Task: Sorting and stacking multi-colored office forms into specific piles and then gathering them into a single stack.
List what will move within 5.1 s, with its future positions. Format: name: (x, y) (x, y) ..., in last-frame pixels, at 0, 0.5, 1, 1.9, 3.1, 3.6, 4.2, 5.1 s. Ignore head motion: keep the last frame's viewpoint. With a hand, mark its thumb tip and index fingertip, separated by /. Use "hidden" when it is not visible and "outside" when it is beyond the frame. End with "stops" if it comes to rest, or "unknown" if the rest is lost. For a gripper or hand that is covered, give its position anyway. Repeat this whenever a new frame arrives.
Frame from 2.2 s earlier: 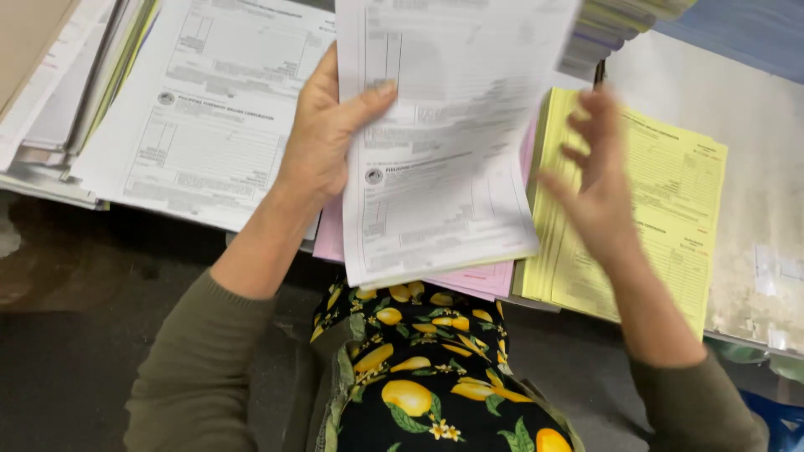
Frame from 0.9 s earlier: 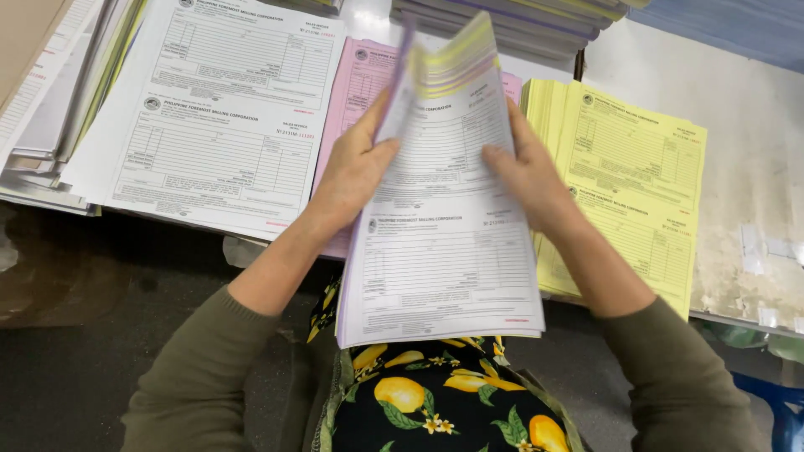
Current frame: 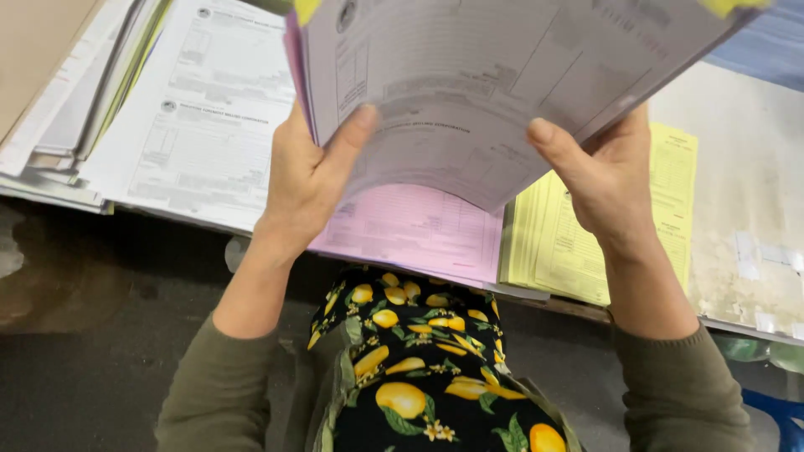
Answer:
stack of collated multi-colored forms: (484, 82) (516, 140) (491, 185) (429, 124) (441, 197) (449, 197) (449, 195) (460, 217)
left hand: (360, 104)/(352, 51) (310, 113)/(358, 122) (411, 190)/(441, 135) (297, 156)/(265, 112) (363, 165)/(351, 130) (368, 167)/(356, 132) (367, 164)/(355, 130) (396, 185)/(392, 130)
right hand: (545, 126)/(579, 75) (573, 181)/(579, 154) (569, 167)/(555, 168) (544, 174)/(577, 143) (524, 202)/(539, 174) (535, 203)/(539, 180) (533, 203)/(537, 183) (509, 212)/(535, 177)

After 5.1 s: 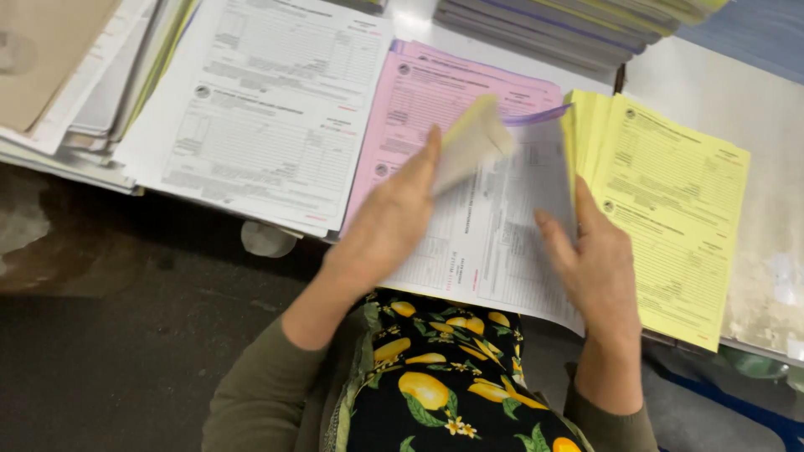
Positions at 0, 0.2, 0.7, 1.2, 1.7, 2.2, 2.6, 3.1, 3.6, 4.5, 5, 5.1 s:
stack of collated multi-colored forms: (490, 220) (487, 219) (520, 154) (504, 108) (442, 197) (461, 181) (453, 173) (454, 173) (459, 168) (459, 201) (470, 182) (467, 183)
left hand: (427, 183)/(426, 125) (423, 171)/(428, 122) (364, 161)/(361, 125) (353, 129)/(350, 88) (389, 133)/(387, 77) (361, 121)/(347, 69) (349, 123)/(302, 45) (350, 127)/(313, 60) (347, 129)/(319, 63) (409, 168)/(409, 96) (367, 173)/(353, 115) (373, 179)/(366, 121)
right hand: (540, 217)/(569, 182) (560, 216)/(576, 189) (621, 207)/(643, 186) (596, 169)/(609, 145) (532, 225)/(517, 176) (547, 190)/(560, 151) (548, 190)/(562, 151) (559, 180)/(569, 140) (574, 178)/(583, 142) (519, 202)/(538, 138) (558, 190)/(565, 155) (555, 194)/(563, 156)

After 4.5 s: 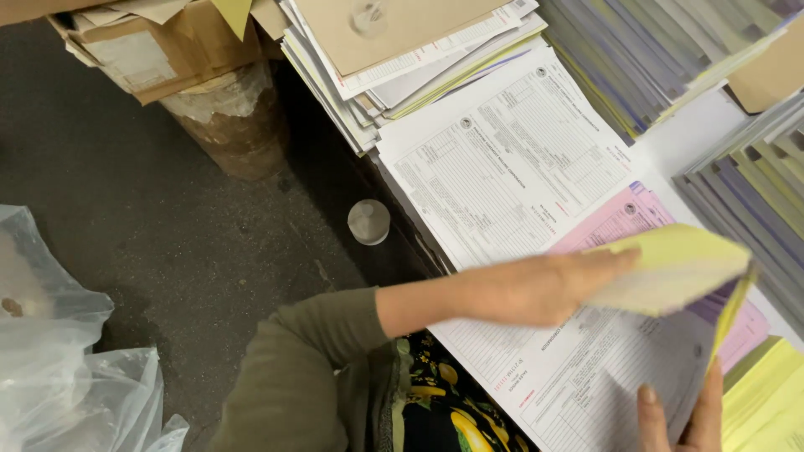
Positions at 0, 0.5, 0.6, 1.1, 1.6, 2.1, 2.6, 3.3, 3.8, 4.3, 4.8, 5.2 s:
stack of collated multi-colored forms: (603, 345) (613, 333) (611, 332) (620, 336) (620, 337) (616, 333) (617, 331) (700, 313) (698, 298) (687, 280) (572, 331) (603, 334)
left hand: (585, 291)/(632, 240) (552, 270)/(574, 221) (555, 279)/(586, 235) (554, 309)/(596, 260) (558, 311)/(596, 261) (554, 301)/(583, 252) (549, 285)/(574, 244) (615, 236)/(663, 175) (629, 226)/(648, 181) (616, 196)/(665, 149) (582, 226)/(591, 199) (554, 258)/(576, 209)
right hand: (656, 388)/(717, 351) (682, 399)/(707, 372) (678, 401)/(706, 372) (666, 389)/(694, 332) (664, 389)/(698, 329) (665, 391)/(696, 331) (668, 385)/(697, 349) (755, 395)/(764, 378) (779, 380)/(781, 366) (793, 374)/(783, 363) (645, 403)/(649, 348) (702, 398)/(727, 371)

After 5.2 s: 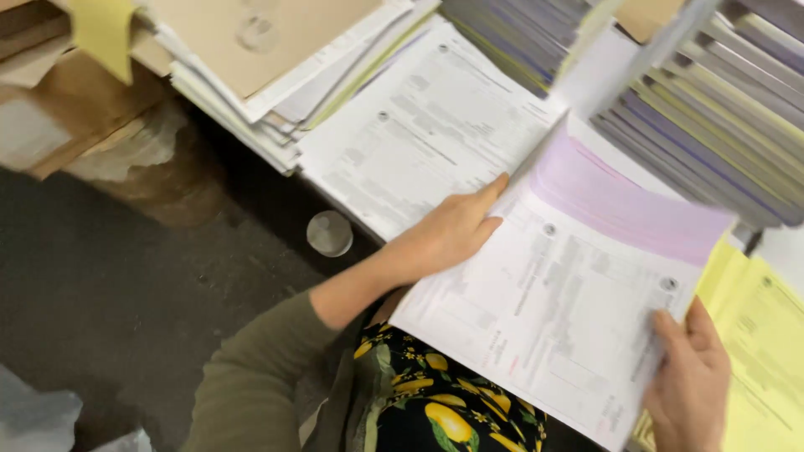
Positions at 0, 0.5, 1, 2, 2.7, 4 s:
stack of collated multi-colored forms: (559, 282) (689, 242) (638, 247) (547, 252) (574, 276) (800, 269)
left hand: (495, 224)/(504, 172) (486, 204)/(511, 187) (502, 212)/(515, 176) (479, 267)/(501, 260) (508, 292)/(509, 248) (639, 233)/(691, 137)
right hand: (658, 315)/(675, 283) (793, 366)/(791, 346) (720, 332)/(752, 317) unknown

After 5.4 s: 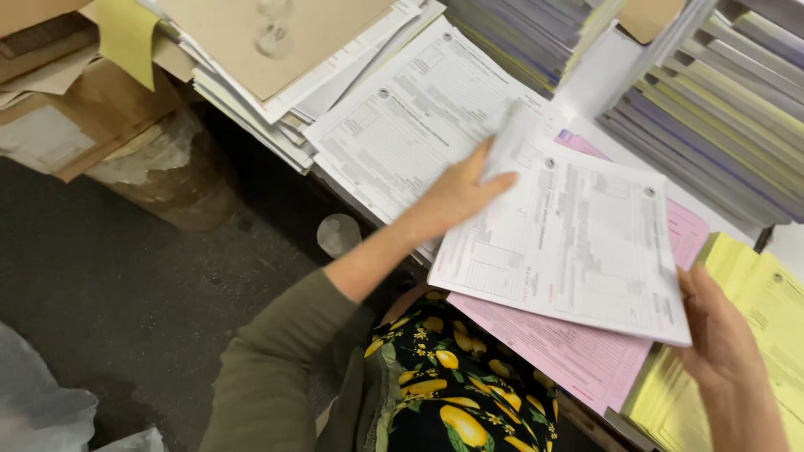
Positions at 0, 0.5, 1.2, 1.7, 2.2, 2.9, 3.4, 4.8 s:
stack of collated multi-colored forms: (565, 239) (648, 276) (651, 271) (598, 263) (594, 271) (595, 274) (590, 272) (739, 213)
gray four-panel printed sheet: hidden hidden hidden hidden hidden (352, 38) (356, 40) (484, 227)
tan cardboard sheet: (276, 35) (276, 35) (276, 35) (276, 35) (267, 3) outside (262, 27) (262, 27)
left hand: (505, 178)/(497, 138) (541, 239)/(544, 166) (542, 221)/(543, 160) (356, 62)/(356, 55) (332, 38)/(335, 37) outside outside (394, 211)/(392, 164)
right hand: (694, 275)/(664, 272) (741, 347)/(751, 310) (707, 340)/(748, 313) (646, 321)/(654, 298) (637, 329)/(652, 304) (638, 330)/(650, 310) (644, 326)/(650, 314) (790, 292)/(767, 275)

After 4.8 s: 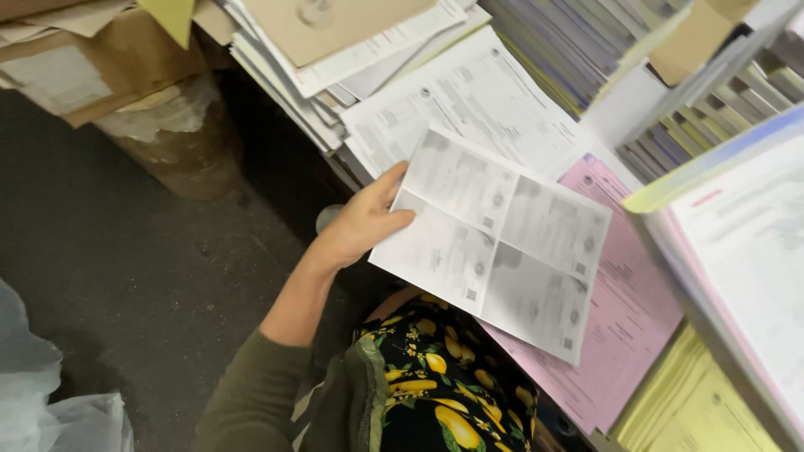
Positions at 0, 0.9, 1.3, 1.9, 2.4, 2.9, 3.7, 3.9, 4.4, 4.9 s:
stack of collated multi-colored forms: (741, 264) (551, 258) (567, 252) (699, 328) (648, 298) (629, 326) (632, 299) (686, 297) (658, 288) (629, 283)
gray four-panel printed sheet: (495, 241) (440, 154) hidden hidden hidden (612, 281) hidden hidden hidden hidden
left hand: (411, 213)/(413, 165) (451, 205)/(442, 174) (469, 224)/(480, 186) (563, 280)/(583, 224) (528, 253)/(535, 227) (577, 262)/(636, 275) (544, 231)/(560, 218) (526, 240)/(539, 233) (543, 240)/(551, 198) (550, 239)/(559, 171)
right hand: (781, 346)/(758, 327) (611, 302)/(602, 288) (654, 317)/(660, 287) (775, 421)/outside (705, 386)/(750, 377) (685, 357)/(678, 332) (735, 381)/(740, 367) (773, 424)/outside (709, 388)/(733, 380) (674, 372)/(706, 362)

